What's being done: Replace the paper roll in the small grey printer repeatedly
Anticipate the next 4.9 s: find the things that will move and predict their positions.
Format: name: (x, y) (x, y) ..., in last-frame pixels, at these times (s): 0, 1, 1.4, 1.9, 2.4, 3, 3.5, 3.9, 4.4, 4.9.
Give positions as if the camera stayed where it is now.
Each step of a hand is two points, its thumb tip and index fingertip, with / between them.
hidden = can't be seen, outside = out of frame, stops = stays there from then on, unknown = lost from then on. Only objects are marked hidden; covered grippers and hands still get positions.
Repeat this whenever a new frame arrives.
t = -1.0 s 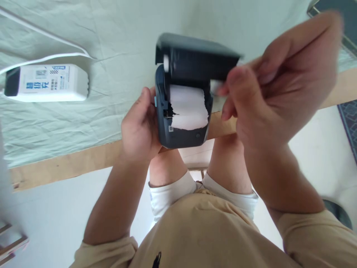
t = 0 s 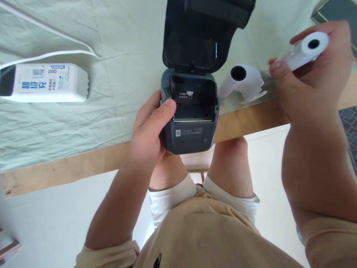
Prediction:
small grey printer: (190, 112) (189, 113) (188, 113) (189, 110) (186, 111) (190, 109) (189, 110) (191, 107) (200, 83) (199, 81)
white paper roll with narrow core: (304, 51) (283, 54) stops
thin paper roll with wide black core: (237, 80) (202, 90) (192, 93) (208, 78) (188, 108) hidden hidden hidden hidden hidden
left hand: (158, 86)/(188, 99) (153, 83)/(188, 96) (173, 89)/(185, 99) (171, 88)/(183, 97) (184, 104)/(176, 81) (195, 121)/(175, 82) (186, 97)/(182, 89) (190, 92)/(183, 86) (183, 36)/(188, 64) (177, 40)/(183, 70)
right hand: (262, 72)/(266, 51) (207, 112)/(201, 90) (206, 104)/(203, 107) (208, 89)/(203, 83) (195, 132)/(191, 126) (230, 87)/(224, 54) (202, 106)/(204, 67) (206, 102)/(207, 60) (216, 92)/(222, 34) (218, 76)/(245, 35)

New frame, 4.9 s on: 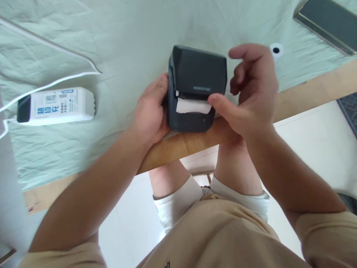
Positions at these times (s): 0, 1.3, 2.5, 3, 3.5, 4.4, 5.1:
white paper roll with narrow core: (276, 51) (276, 51) (277, 58) (280, 42) (198, 81) (196, 92) hidden
left hand: (173, 59)/(180, 82) (182, 71)/(188, 84) (178, 65)/(188, 80) (184, 64)/(189, 81) (194, 69)/(190, 84) (195, 102)/(188, 81) (190, 83)/(188, 80)
right hand: (212, 86)/(232, 49) (218, 89)/(224, 78) (255, 75)/(295, 12) (232, 65)/(251, 20) (196, 93)/(198, 85) (226, 56)/outside (199, 91)/(230, 106)

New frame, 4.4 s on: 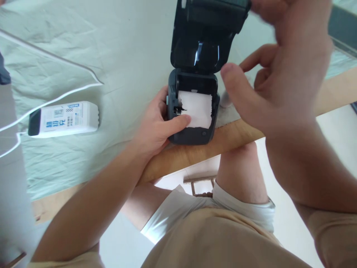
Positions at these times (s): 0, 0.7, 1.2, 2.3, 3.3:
small grey printer: (193, 106) (193, 105) (194, 105) (189, 104) (175, 126)
left hand: (195, 115)/(187, 94) (190, 97)/(188, 93) (189, 95)/(184, 92) (182, 95)/(189, 94) (152, 114)/(165, 123)
right hand: (225, 71)/outside (199, 104)/(231, 117) (200, 104)/(228, 118) (198, 107)/(226, 118) (189, 138)/(219, 118)

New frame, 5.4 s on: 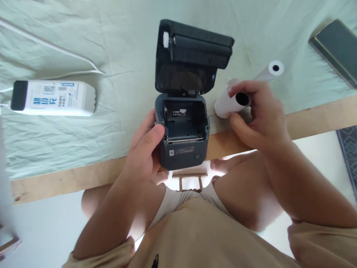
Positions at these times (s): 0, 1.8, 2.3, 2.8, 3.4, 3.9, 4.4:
thin paper roll with wide black core: (232, 103) (182, 130) (185, 130) hidden hidden hidden (181, 118)
left hand: (165, 119)/(172, 111) (173, 136)/(172, 112) (190, 147)/(169, 106) unknown
right hand: (225, 116)/(224, 91) (182, 154)/(180, 143) (229, 118)/(226, 62) (194, 133)/(191, 95) (197, 131)/(197, 93) (190, 139)/(199, 100) (219, 86)/(229, 89)

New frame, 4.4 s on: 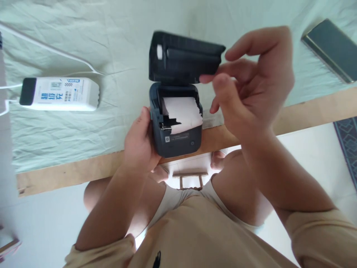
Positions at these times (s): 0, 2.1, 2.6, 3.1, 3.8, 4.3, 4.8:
white paper roll with narrow core: hidden (260, 70) (259, 73) (194, 111) (181, 122) (185, 125) hidden
thin paper roll with wide black core: (181, 112) (219, 95) stops
left hand: (140, 97)/(168, 104) (161, 101)/(177, 107) unknown
right hand: (215, 73)/(224, 74) (248, 88)/(258, 57) (247, 88)/(248, 63) (194, 115)/(184, 98) (190, 128)/(192, 138) (210, 114)/(210, 95) (201, 119)/(222, 127)

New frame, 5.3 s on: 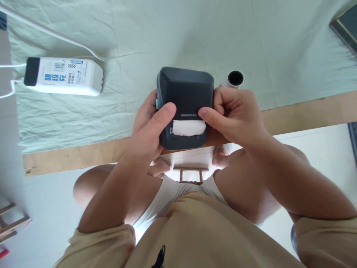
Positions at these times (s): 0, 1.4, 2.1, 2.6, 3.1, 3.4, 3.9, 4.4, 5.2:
small grey printer: (185, 108) (187, 101) (185, 110) (186, 109) (186, 109) stops
white paper roll with narrow core: hidden (190, 111) (197, 94) (290, 48) (278, 48) stops
thin paper roll with wide black core: (234, 80) (234, 80) (234, 80) (234, 80) (234, 80) (228, 82) (229, 84) (231, 85) (194, 95)
left hand: (173, 93)/(177, 98) (156, 85)/(170, 95) (174, 93)/(180, 100) (176, 95)/(180, 99) (169, 95)/(179, 96) (170, 93)/(180, 98) (167, 97)/(179, 95) (167, 97)/(181, 93) (173, 95)/(182, 97)
right hand: (194, 110)/(226, 117) (213, 88)/(220, 101) (204, 104)/(197, 66) (254, 72)/(272, 50) (245, 91)/(245, 68) (222, 97)/(224, 74) (224, 100)/(220, 70) (216, 103)/(216, 74) (208, 99)/(195, 103)

